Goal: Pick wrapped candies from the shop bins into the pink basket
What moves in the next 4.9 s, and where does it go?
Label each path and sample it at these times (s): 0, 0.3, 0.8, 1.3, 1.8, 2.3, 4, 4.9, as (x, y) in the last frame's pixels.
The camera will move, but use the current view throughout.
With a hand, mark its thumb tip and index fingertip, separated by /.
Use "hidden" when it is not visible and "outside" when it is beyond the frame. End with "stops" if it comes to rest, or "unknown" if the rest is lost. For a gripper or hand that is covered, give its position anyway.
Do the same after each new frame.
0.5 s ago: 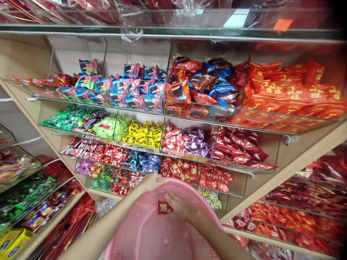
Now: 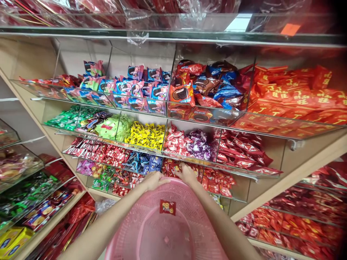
pink plastic basket: (167, 230) (168, 231) (170, 232) (171, 232) (169, 231) (170, 235) (172, 237) (169, 233)
small red candy packet: hidden hidden (176, 194) (171, 209) stops
left hand: (170, 180)/(160, 186) (174, 183)/(165, 187) (173, 182)/(165, 187) (171, 183)/(163, 188) (169, 181)/(161, 188) (171, 184)/(162, 190) (177, 187)/(168, 191) (170, 183)/(161, 189)
right hand: (176, 171)/(180, 166) (175, 173)/(178, 167) (182, 199)/(179, 193) (173, 187)/(173, 187) (180, 180)/(184, 176) (180, 179)/(183, 174) (176, 196)/(177, 194) (185, 173)/(187, 165)

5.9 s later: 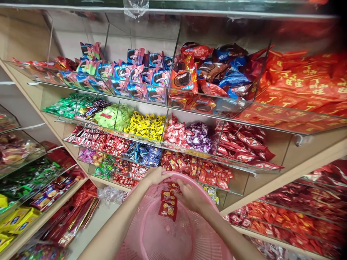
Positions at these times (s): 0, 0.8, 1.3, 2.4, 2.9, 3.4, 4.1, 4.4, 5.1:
pink plastic basket: (169, 222) (170, 226) (169, 225) (169, 227) (168, 227) (165, 227) (168, 226) (168, 226) (165, 229)
small red candy packet: (175, 188) (173, 195) (172, 193) (181, 213) (177, 207) (174, 201) (172, 205) (182, 217) (182, 222)
right hand: (177, 193)/(176, 185) (172, 199)/(172, 190) (169, 193)/(168, 188) (187, 216)/(177, 203) unknown

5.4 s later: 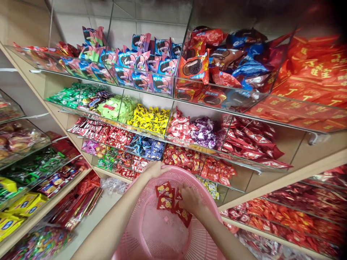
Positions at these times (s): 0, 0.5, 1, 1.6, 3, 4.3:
small red candy packet: (179, 194) (177, 202) stops
right hand: (182, 199)/(179, 189) (182, 166)/(181, 167) (180, 158)/(183, 151) (173, 161)/(176, 151) (180, 198)/(176, 184) (163, 192)/(159, 177)

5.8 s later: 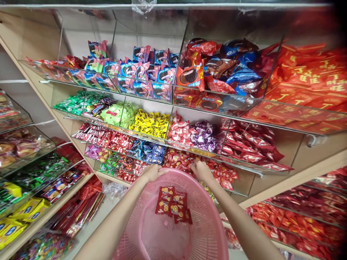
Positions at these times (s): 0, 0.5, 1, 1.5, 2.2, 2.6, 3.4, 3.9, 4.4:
small red candy packet: hidden hidden hidden hidden hidden (191, 166) (167, 190) (170, 192) (179, 196)
right hand: (190, 165)/(192, 168) (193, 168)/(191, 167) (192, 169)/(190, 165) (186, 174)/(188, 170) (188, 172)/(188, 171) (188, 164)/(190, 166) (163, 190)/(160, 190) (166, 203)/(168, 196) (177, 218)/(175, 206)

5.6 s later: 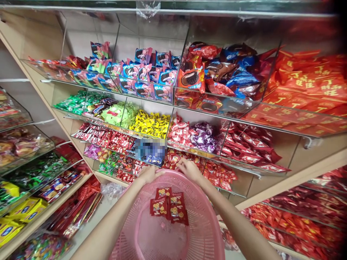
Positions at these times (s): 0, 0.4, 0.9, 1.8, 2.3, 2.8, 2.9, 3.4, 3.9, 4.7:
pink plastic basket: (165, 222) (163, 221) (164, 222) (166, 223) (164, 222) (160, 221) (159, 221) (160, 219) (165, 223) (164, 230)
small red candy packet: hidden hidden hidden hidden hidden hidden hidden hidden (178, 168) (174, 185)
left hand: (165, 172)/(158, 177) (163, 171)/(155, 177) (164, 172)/(156, 176) (166, 171)/(159, 176) (163, 172)/(155, 177) (156, 172)/(149, 179) (156, 172)/(149, 178) (158, 171)/(151, 177) (164, 172)/(156, 177) (168, 175)/(159, 179)
right hand: (179, 167)/(178, 168) (184, 177)/(189, 178) (190, 166)/(189, 166) (179, 190)/(174, 189) (176, 167)/(172, 160) (165, 169)/(163, 162) (167, 165)/(164, 161) (175, 154)/(174, 154) (182, 163)/(183, 164) (172, 185)/(167, 178)

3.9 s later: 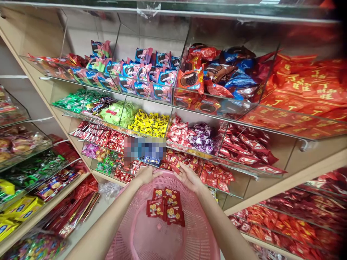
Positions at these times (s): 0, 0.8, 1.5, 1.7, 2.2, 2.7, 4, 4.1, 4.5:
pink plastic basket: (162, 223) (160, 230) (162, 226) (161, 225) (158, 223) (157, 222) (156, 219) (157, 218) (159, 217)
small red candy packet: (176, 168) (172, 185) (165, 191) (169, 193) stops
left hand: (162, 172)/(154, 177) (166, 175)/(157, 178) (168, 173)/(159, 178) (164, 173)/(155, 178) (158, 172)/(149, 177) (157, 171)/(149, 177) (155, 170)/(146, 177) (155, 170)/(147, 177) (159, 169)/(151, 174)
right hand: (180, 163)/(181, 164) (169, 185)/(165, 178) (163, 191)/(163, 190) (172, 169)/(169, 169) (167, 163)/(166, 162) (169, 162)/(167, 162) (168, 164)/(165, 163) (171, 164)/(167, 161) (179, 167)/(175, 160)

